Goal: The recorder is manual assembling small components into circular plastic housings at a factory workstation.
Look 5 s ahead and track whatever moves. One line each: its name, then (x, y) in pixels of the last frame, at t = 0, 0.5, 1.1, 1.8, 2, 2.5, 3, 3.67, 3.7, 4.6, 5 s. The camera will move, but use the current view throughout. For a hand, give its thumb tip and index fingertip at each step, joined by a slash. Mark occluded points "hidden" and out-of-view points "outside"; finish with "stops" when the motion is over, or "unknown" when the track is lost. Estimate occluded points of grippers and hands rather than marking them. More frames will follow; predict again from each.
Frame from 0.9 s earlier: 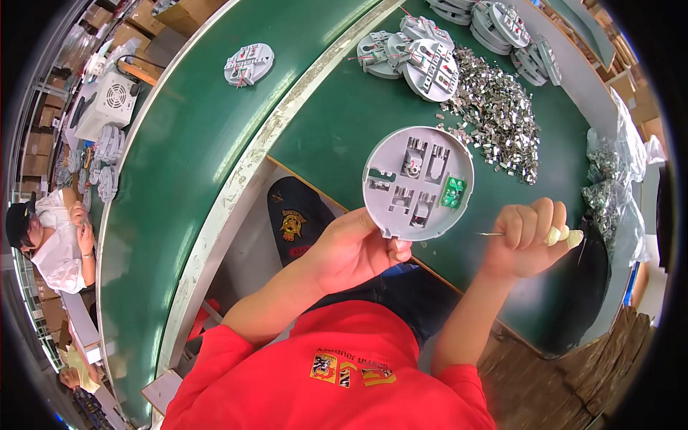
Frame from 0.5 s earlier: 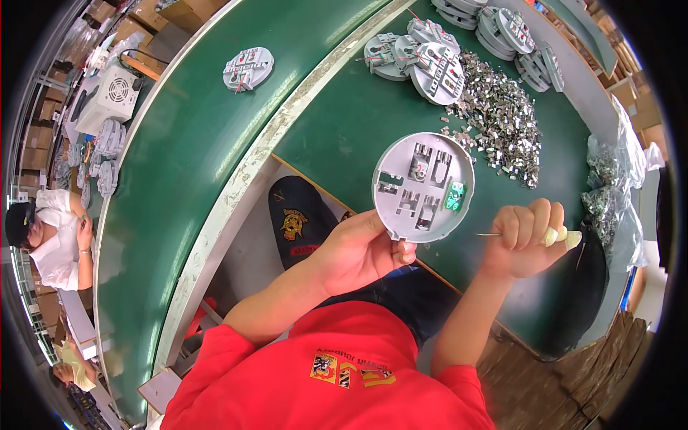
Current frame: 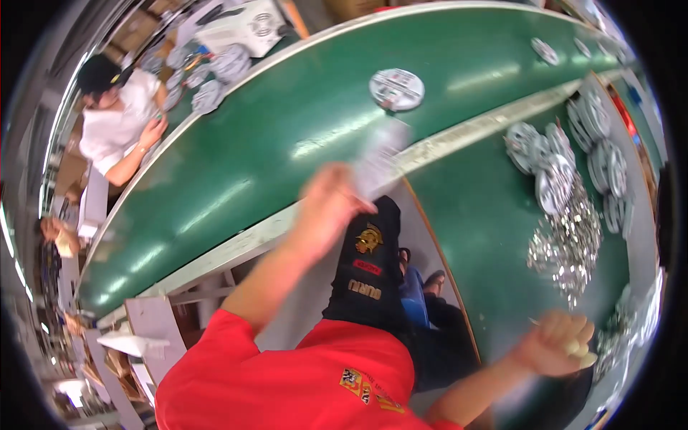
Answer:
round gray plastic housing: (381, 156) (170, 132) (177, 114) hidden hidden hidden hidden hidden hidden hidden hidden
round gray plastic housing: (397, 89) (397, 89) (397, 89) (489, 297) (481, 296) (481, 294) (484, 295) (492, 299) (492, 299) (498, 302) (500, 304)
awl with pale yellow handle: (563, 342) (555, 315) (546, 312) (507, 323) (504, 324) (501, 324) (510, 332) (520, 329) (518, 326) (531, 322) (530, 322)
small metal clip: hidden hidden hidden hidden hidden hidden (524, 257) (507, 297) (506, 297) (507, 303) (508, 304)
left hand: (334, 178)/(346, 175) (175, 138)/(163, 144) (324, 101)/(303, 85) (488, 322)/(525, 282) (475, 299)/(470, 277) (527, 269)/(515, 259) (524, 253)/(515, 254) (502, 290)/(506, 280) (501, 292)/(506, 283) (499, 299)/(504, 294) (498, 303)/(503, 295)
right hand: (591, 351)/(568, 346) (588, 320)/(563, 321) (583, 313)/(551, 320) (490, 320)/(524, 301) (488, 322)/(521, 301) (486, 318)/(519, 301) (501, 315)/(528, 304) (509, 312)/(520, 311) (509, 313)/(519, 310) stops

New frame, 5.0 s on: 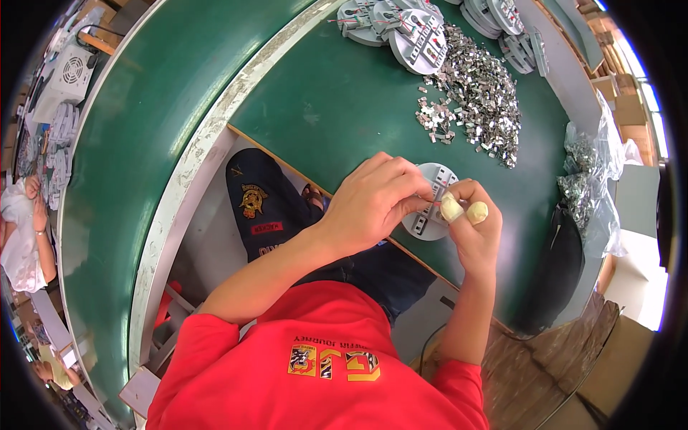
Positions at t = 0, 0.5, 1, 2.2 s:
awl with pale yellow handle: (473, 212) (452, 219) (463, 212) (454, 228)
left hand: (421, 205)/(422, 194) (421, 204)/(416, 193) (431, 202)/(424, 190) (434, 192)/(425, 189)
right hand: (443, 208)/(446, 205) (442, 216)/(449, 206) (450, 213)/(455, 199) (456, 214)/(451, 196)

